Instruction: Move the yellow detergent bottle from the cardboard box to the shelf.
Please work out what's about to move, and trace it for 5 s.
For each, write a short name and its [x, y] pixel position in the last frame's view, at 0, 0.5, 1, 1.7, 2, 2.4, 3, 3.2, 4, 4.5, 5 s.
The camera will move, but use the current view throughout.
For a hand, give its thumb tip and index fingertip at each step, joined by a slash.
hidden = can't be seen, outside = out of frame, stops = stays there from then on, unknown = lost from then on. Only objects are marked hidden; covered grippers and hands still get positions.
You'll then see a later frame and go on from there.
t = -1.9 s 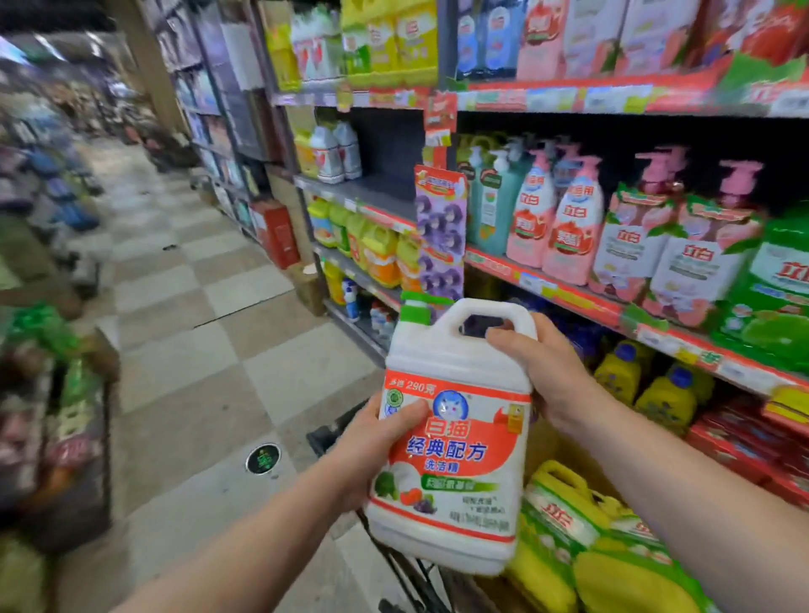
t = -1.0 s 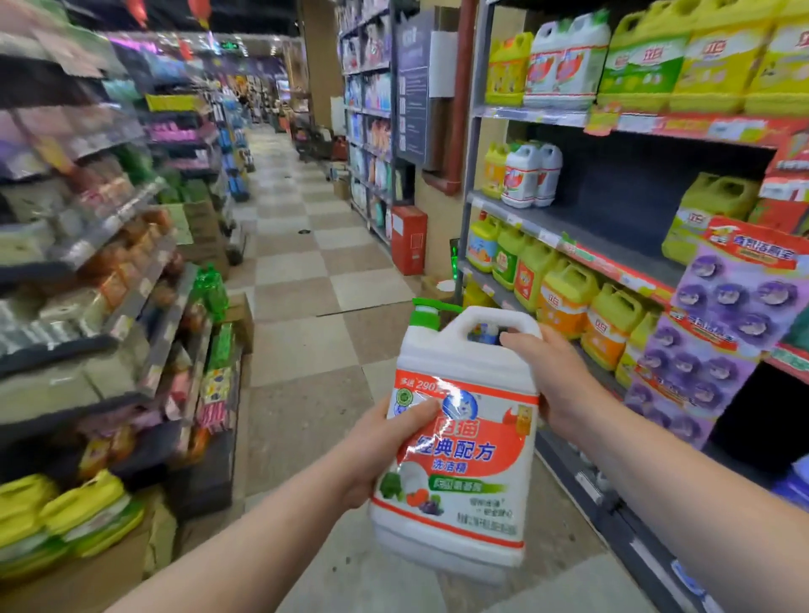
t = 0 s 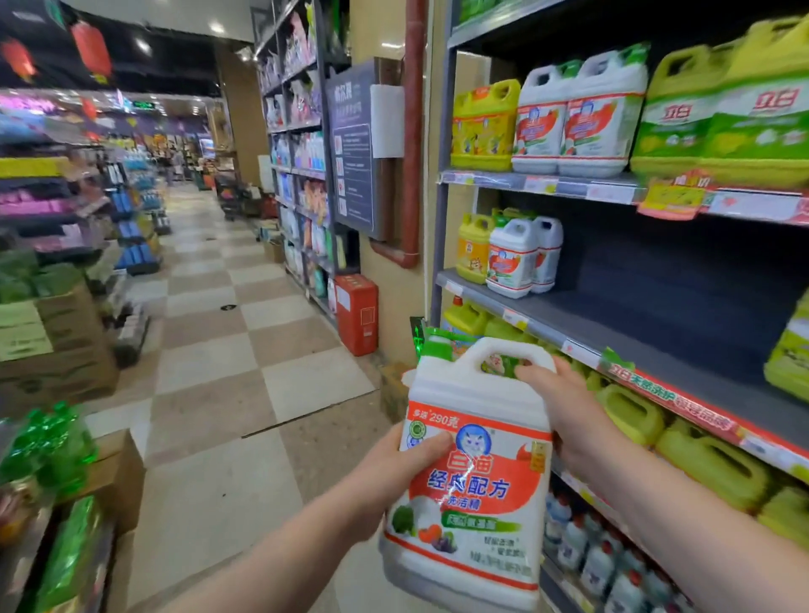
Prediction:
white detergent jug with green pump: [470, 474] [510, 427] [536, 367] [585, 352] [596, 351] [609, 345] [602, 341] [606, 340] [614, 344] [598, 329] [598, 329]
left hand: [460, 443]/[455, 435] [468, 339]/[474, 346] [519, 281]/[518, 290] [544, 265]/[548, 267] [543, 271]/[549, 273] [541, 256]/[545, 232] [529, 254]/[530, 229] [529, 252]/[531, 227] [528, 253]/[534, 225] [549, 264]/[566, 243] [550, 403]/[602, 393]
right hand: [511, 368]/[512, 359] [523, 307]/[524, 302] [557, 258]/[558, 251] [586, 244]/[590, 240] [582, 247]/[582, 237] [566, 274]/[583, 254] [546, 275]/[580, 260] [548, 277]/[577, 260] [546, 280]/[575, 265] [567, 278]/[598, 261] [558, 440]/[627, 445]

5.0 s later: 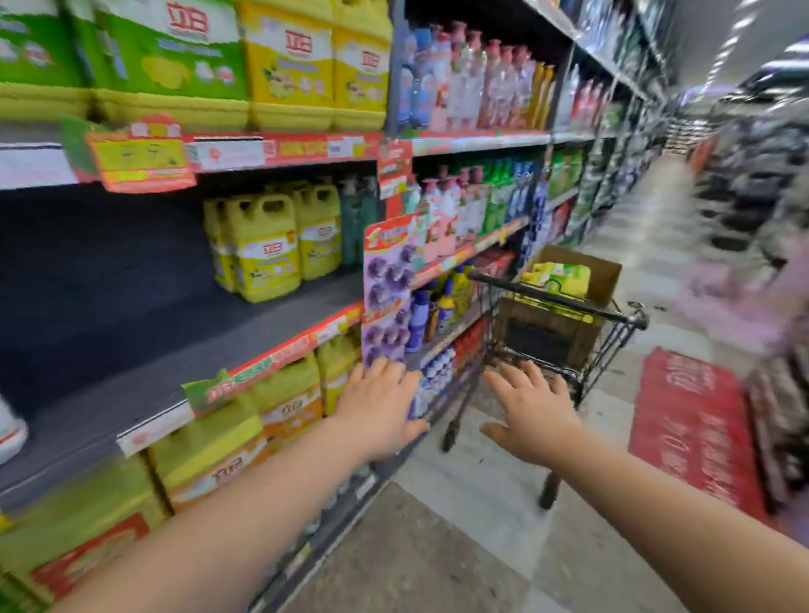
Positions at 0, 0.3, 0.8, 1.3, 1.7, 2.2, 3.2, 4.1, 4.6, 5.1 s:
yellow detergent bottle with green label: [546, 283] [546, 283] [546, 283] [546, 283] [546, 283] [546, 283] [546, 283] [561, 286] [558, 256] [586, 250]
left hand: [430, 419]/[419, 368] [561, 451]/[549, 396] [637, 385]/[629, 356] [735, 370]/[727, 349] [775, 337]/[759, 320] [686, 288]/[671, 278] [562, 290]/[542, 292] [563, 288]/[553, 295] [563, 262]/[549, 267] [595, 253]/[580, 257]
right hand: [475, 419]/[483, 364] [605, 457]/[616, 402] [673, 395]/[690, 364] [770, 377]/[789, 354] outside [717, 285]/[713, 270] [565, 276]/[553, 270] [557, 281]/[549, 281] [563, 249]/[545, 245] [586, 245]/[571, 234]

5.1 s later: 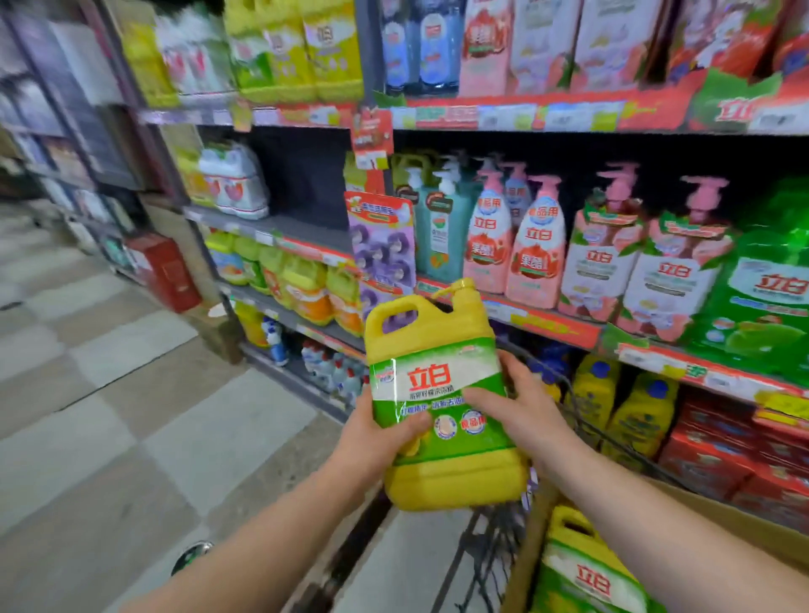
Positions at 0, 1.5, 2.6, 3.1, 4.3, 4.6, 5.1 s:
yellow detergent bottle with green label: [442, 398] [168, 281] [284, 221] [322, 202] [345, 198] stops
left hand: [433, 418]/[406, 383] [140, 276]/[126, 265] [248, 209]/[249, 199] [285, 200]/[281, 182] [304, 198]/[299, 185] [282, 204]/[284, 195] [255, 223]/[263, 214]
right hand: [458, 395]/[475, 355] [157, 264]/[169, 243] [255, 204]/[267, 194] [293, 195]/[310, 184] [314, 197]/[332, 186] [300, 204]/[311, 186] [272, 227]/[291, 209]

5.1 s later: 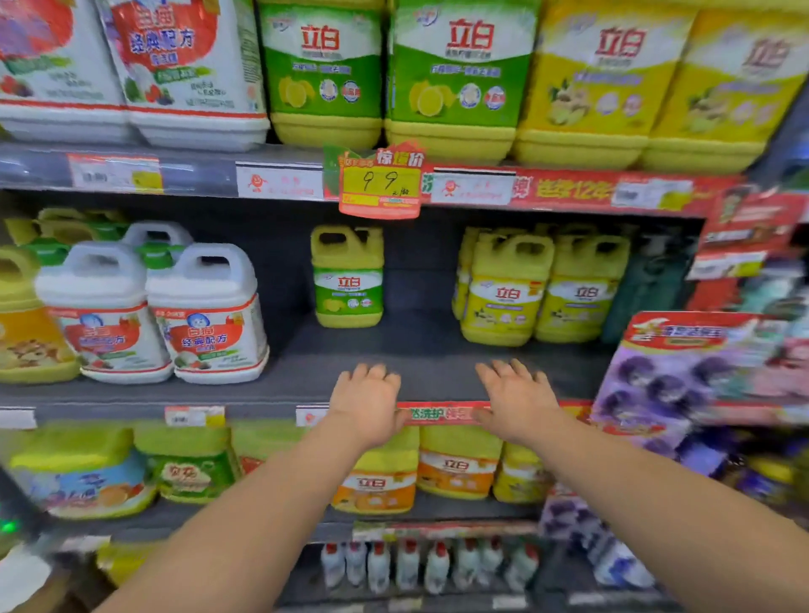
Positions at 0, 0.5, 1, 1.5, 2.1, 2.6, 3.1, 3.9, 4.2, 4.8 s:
left hand: [411, 408]/[392, 377] outside/[786, 573] unknown
right hand: [467, 404]/[477, 355] outside unknown

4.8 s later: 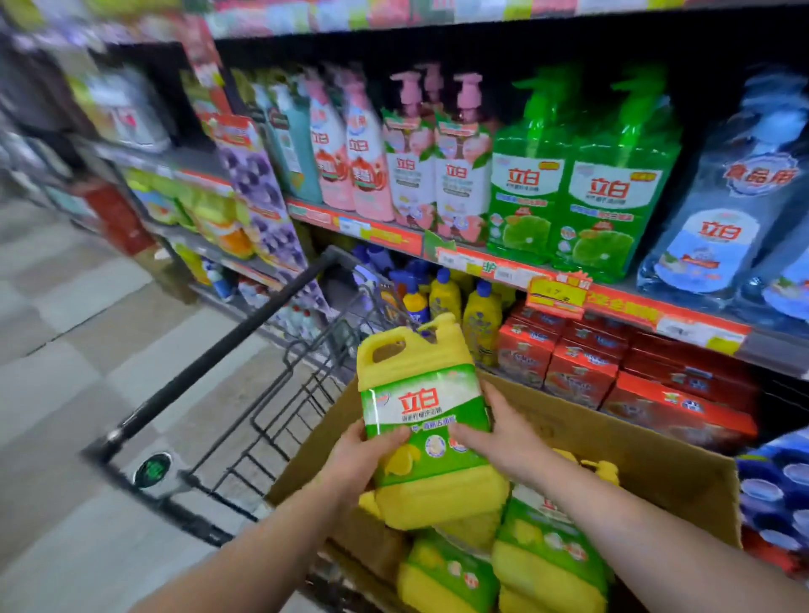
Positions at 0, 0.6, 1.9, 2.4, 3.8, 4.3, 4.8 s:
yellow detergent bottle with green label: [427, 423] [50, 422] outside outside [191, 121] [219, 117] [224, 111]
left hand: [408, 432]/[395, 422] [13, 436]/outside outside outside [186, 131]/[191, 123] [195, 109]/[191, 85] [206, 114]/[199, 81]
right hand: [442, 425]/[474, 377] [78, 416]/[120, 351] outside outside [199, 133]/[217, 122] [222, 130]/[241, 117] [230, 125]/[242, 113]

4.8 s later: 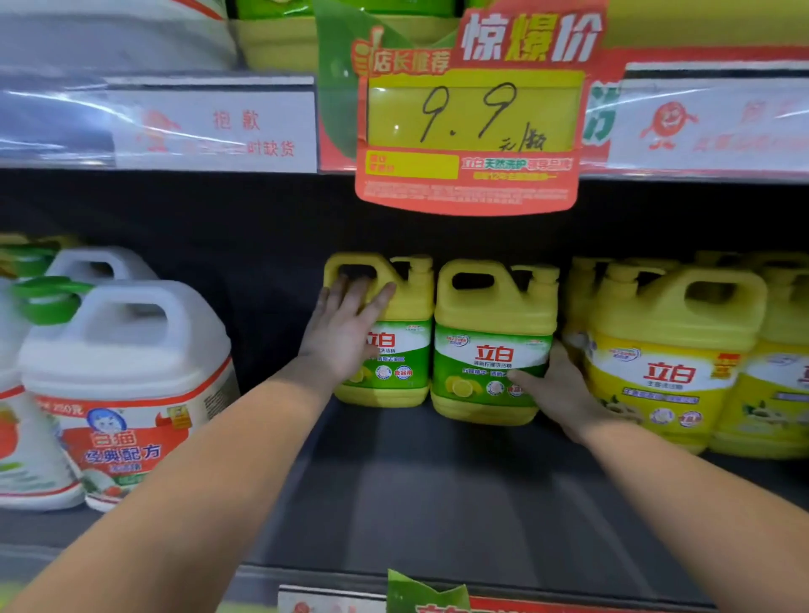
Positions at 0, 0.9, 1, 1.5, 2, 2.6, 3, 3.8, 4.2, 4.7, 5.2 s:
yellow detergent bottle with green label: [492, 344] [482, 335] [479, 334] [473, 335] [473, 335] hidden hidden hidden hidden hidden hidden
left hand: [379, 345]/[387, 276] [380, 348]/[381, 284] [391, 357]/[389, 300] [497, 465]/[478, 417] outside unknown
right hand: [507, 373]/[526, 342] [490, 362]/[543, 320] [489, 361]/[538, 305] [573, 474]/[589, 407] unknown

